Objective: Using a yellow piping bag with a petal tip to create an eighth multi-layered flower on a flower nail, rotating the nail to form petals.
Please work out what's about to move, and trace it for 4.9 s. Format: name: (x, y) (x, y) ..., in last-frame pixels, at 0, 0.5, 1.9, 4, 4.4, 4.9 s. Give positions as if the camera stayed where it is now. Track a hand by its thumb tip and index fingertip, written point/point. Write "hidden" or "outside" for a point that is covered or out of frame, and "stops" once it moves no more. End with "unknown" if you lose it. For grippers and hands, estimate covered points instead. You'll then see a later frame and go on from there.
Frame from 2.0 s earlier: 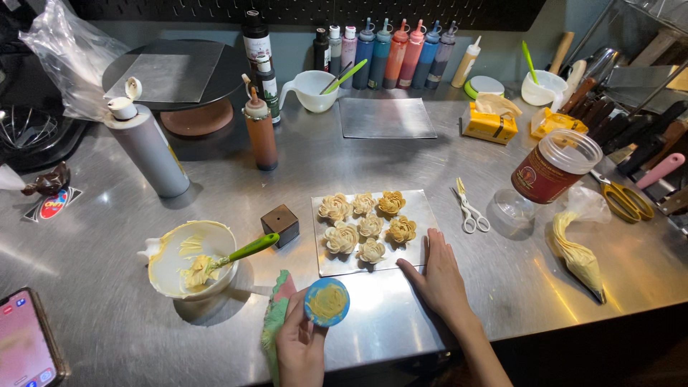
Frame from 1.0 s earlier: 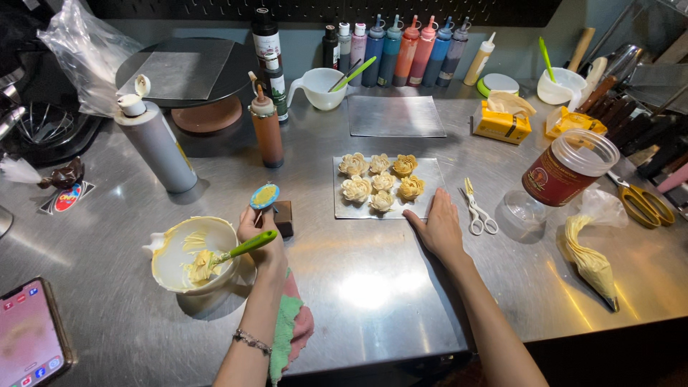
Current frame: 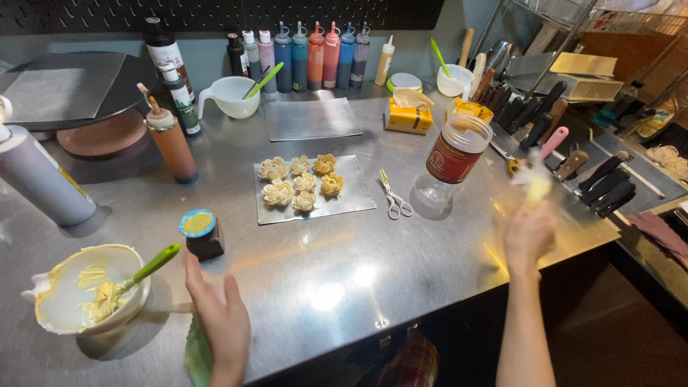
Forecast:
pink and green cloth: (198, 353) (198, 353) (157, 301) (98, 338) stops
pale yellow piping bag with metal petal tip: (536, 191) (220, 326) (473, 219) (479, 233) stops
olive-yellow piping bag: hidden hidden hidden (363, 361) outside outside
left hand: (228, 285)/(191, 263) (202, 161)/(208, 178) (164, 338)/(175, 310) unknown
right hand: (527, 204)/(534, 215) (198, 371)/outside (474, 212)/(478, 220) (377, 368)/(381, 365) outside outside

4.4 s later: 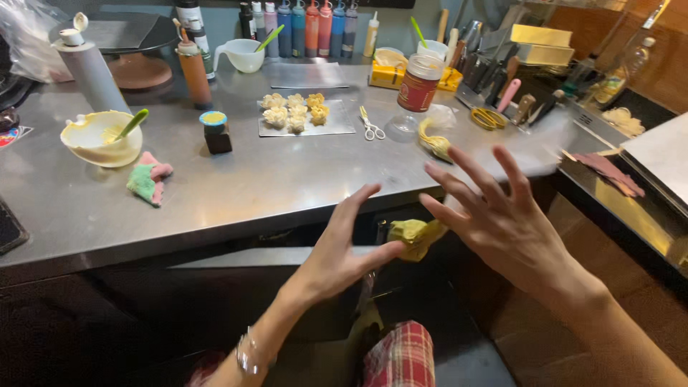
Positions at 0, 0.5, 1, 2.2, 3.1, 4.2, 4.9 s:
blue flower nail: (213, 117) (213, 117) (213, 117) (213, 117) (200, 111) (243, 251) (237, 251)
pink and green cloth: (148, 178) (148, 178) (148, 178) (180, 190) (153, 202) stops
olive-yellow piping bag: (417, 236) (339, 262) (292, 183) (222, 161) (325, 163) (295, 213) (286, 219)
dark metal fridge door: (269, 296) (189, 258) stops
left hand: (393, 250)/(388, 207) (400, 144)/(378, 152) (286, 179)/(277, 158) (187, 194)/(182, 187) (206, 124)/(202, 120) (241, 263)/(239, 259) (235, 261)/(233, 256)
right hand: (461, 220)/(418, 202) (340, 180)/(330, 172) (287, 183)/(284, 157) (244, 132)/(236, 147) (359, 137)/(347, 148) (342, 169)/(324, 201) (340, 174)/(317, 210)

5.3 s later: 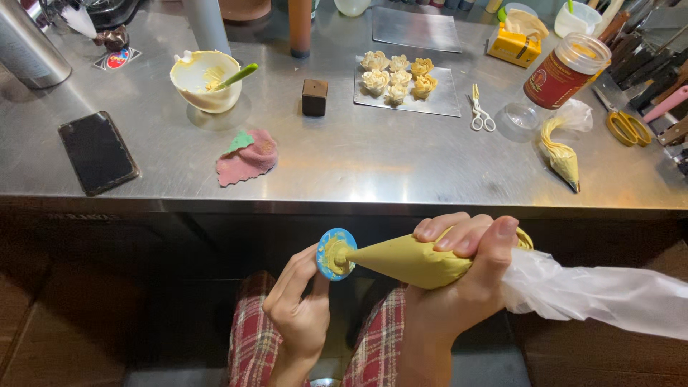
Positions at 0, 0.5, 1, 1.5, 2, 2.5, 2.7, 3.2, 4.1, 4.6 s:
right hand: (513, 230)/(464, 264) (514, 232)/(463, 264) (515, 231)/(465, 265) (515, 232)/(466, 264) (519, 230)/(467, 265) (519, 231)/(468, 264) (522, 231)/(469, 265) (526, 232)/(473, 266) (533, 234)/(478, 268) (540, 234)/(484, 269)

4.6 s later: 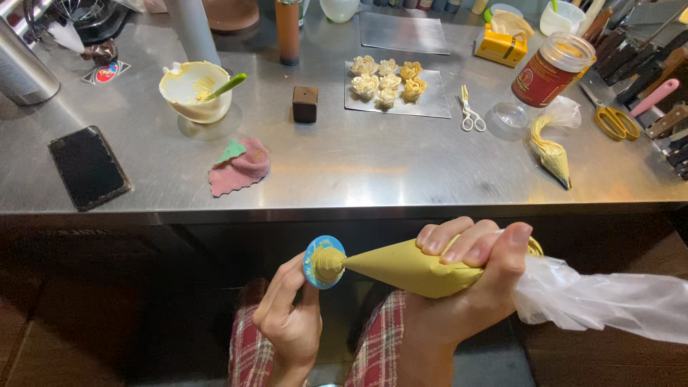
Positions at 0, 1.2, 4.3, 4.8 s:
blue flower nail: (325, 261) (314, 88) (301, 94) (301, 94)
pale yellow piping bag with metal petal tip: (552, 155) (552, 155) (545, 134) (505, 119)
olive-yellow piping bag: (421, 268) (515, 250) hidden hidden
left hand: (319, 271)/(317, 267) (318, 105)/(311, 86) unknown
right hand: (525, 236)/(472, 273) (562, 275)/(586, 238) (531, 156)/(558, 154) (577, 182)/(567, 188)

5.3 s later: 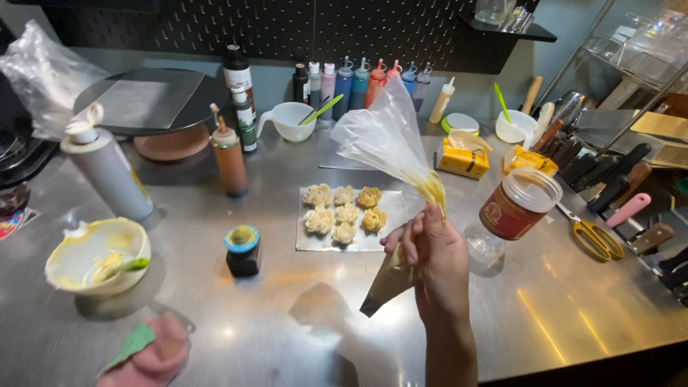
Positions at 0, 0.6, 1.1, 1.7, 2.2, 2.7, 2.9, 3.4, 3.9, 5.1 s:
blue flower nail: (242, 239) (242, 239) (242, 239) (242, 239) (242, 239) (242, 239) (246, 236) (288, 329) outside outside
pale yellow piping bag with metal petal tip: (400, 269) outside outside outside outside outside outside outside outside outside
left hand: outside/(403, 304) (263, 224)/(255, 270) outside outside outside (247, 280)/(223, 265) (255, 246)/(240, 233) (286, 348)/(282, 338) outside outside
right hand: (431, 215)/(412, 241) outside (360, 360)/outside outside outside (437, 373)/(417, 385) (438, 385)/outside outside outside outside

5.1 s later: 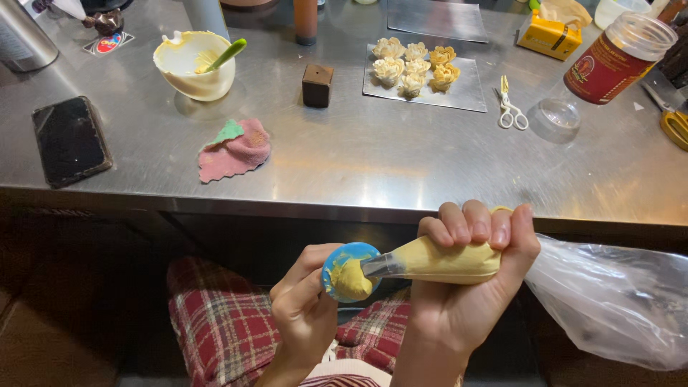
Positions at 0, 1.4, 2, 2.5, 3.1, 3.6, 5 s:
pale yellow piping bag with metal petal tip: (449, 259) (448, 268) (450, 269) (450, 277) (454, 283) (460, 274) (456, 274)
left hand: (351, 273)/(358, 268) (350, 276)/(352, 268) (357, 285)/(354, 276) (355, 285)/(352, 278) (352, 284)/(350, 279) (352, 288)/(349, 284) (352, 286)/(345, 288)
right hand: (527, 218)/(498, 255) (536, 225)/(502, 266) (546, 229)/(503, 267) (544, 233)/(505, 278) (549, 238)/(510, 285) (562, 240)/(515, 276) (554, 240)/(509, 278)

